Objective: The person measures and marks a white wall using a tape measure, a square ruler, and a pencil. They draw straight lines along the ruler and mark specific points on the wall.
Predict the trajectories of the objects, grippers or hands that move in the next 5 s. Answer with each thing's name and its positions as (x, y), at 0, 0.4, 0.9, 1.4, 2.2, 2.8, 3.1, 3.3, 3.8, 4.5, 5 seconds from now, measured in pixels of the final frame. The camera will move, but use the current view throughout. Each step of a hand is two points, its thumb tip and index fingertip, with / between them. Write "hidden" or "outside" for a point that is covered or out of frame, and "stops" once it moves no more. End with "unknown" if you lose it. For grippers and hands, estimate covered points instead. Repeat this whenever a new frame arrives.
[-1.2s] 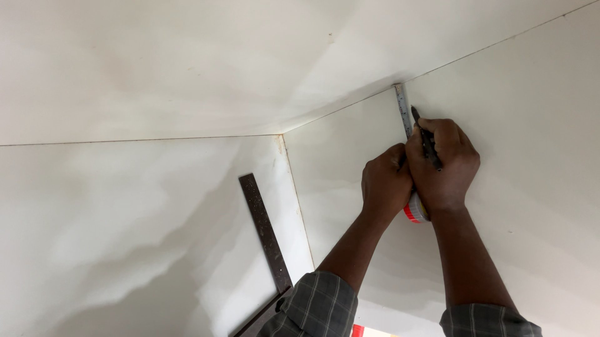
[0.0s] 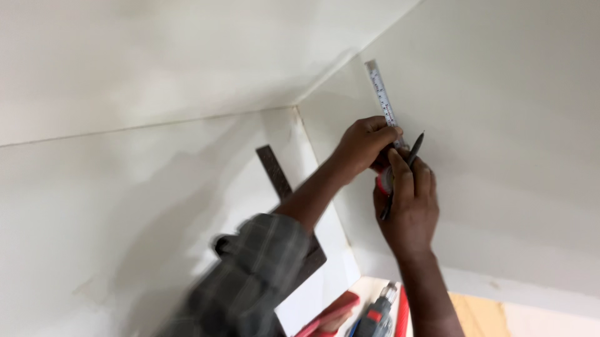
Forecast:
grey and red tape measure: (386, 179) (300, 233) (223, 268) outside outside hidden hidden hidden hidden hidden hidden
black pencil: (405, 168) hidden hidden hidden (323, 275) outside outside outside outside outside outside
dark metal square ruler: (281, 185) (281, 185) (329, 219) (325, 237) (270, 289) (243, 329) stops
small clear plastic packet: hidden hidden outside outside (158, 303) outside outside outside outside outside outside
left hand: (396, 130)/(396, 142) (289, 201)/(297, 204) (224, 264)/(221, 244) (25, 329)/(34, 304) (136, 294)/(124, 277) outside outside outside outside outside outside
right hand: (380, 180)/(393, 152) (282, 237)/(302, 206) (313, 264)/(329, 252) (319, 273)/(324, 267) (317, 276)/(312, 254) outside outside outside outside outside outside

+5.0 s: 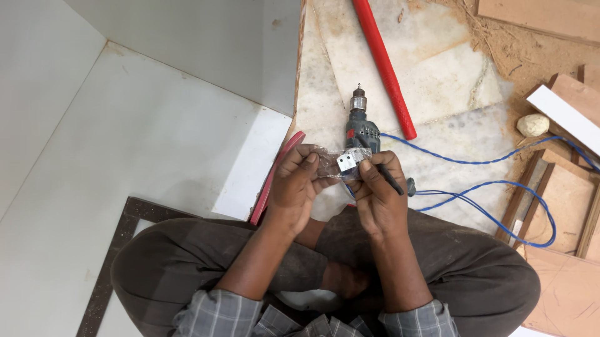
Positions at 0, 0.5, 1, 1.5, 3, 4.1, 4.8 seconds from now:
black pencil: (383, 171) (383, 165) (396, 158) (374, 166) hidden (256, 112) (256, 112)
small clear plastic packet: (337, 163) (339, 164) (350, 157) (344, 157) (239, 123) stops
small metal bracket: (347, 162) (324, 178) (321, 177) hidden (288, 170) (306, 168) (296, 195)
left hand: (314, 154)/(320, 153) (314, 152)/(329, 155) (320, 157)/(328, 154) (332, 160)/(335, 157) (305, 168)/(307, 166) (298, 151)/(304, 143) (292, 176)/(297, 158)
right hand: (364, 162)/(370, 161) (357, 168)/(364, 167) (372, 155)/(381, 147) (353, 161)/(361, 148) (325, 186)/(318, 144) (311, 183)/(313, 162) (297, 190)/(299, 183)

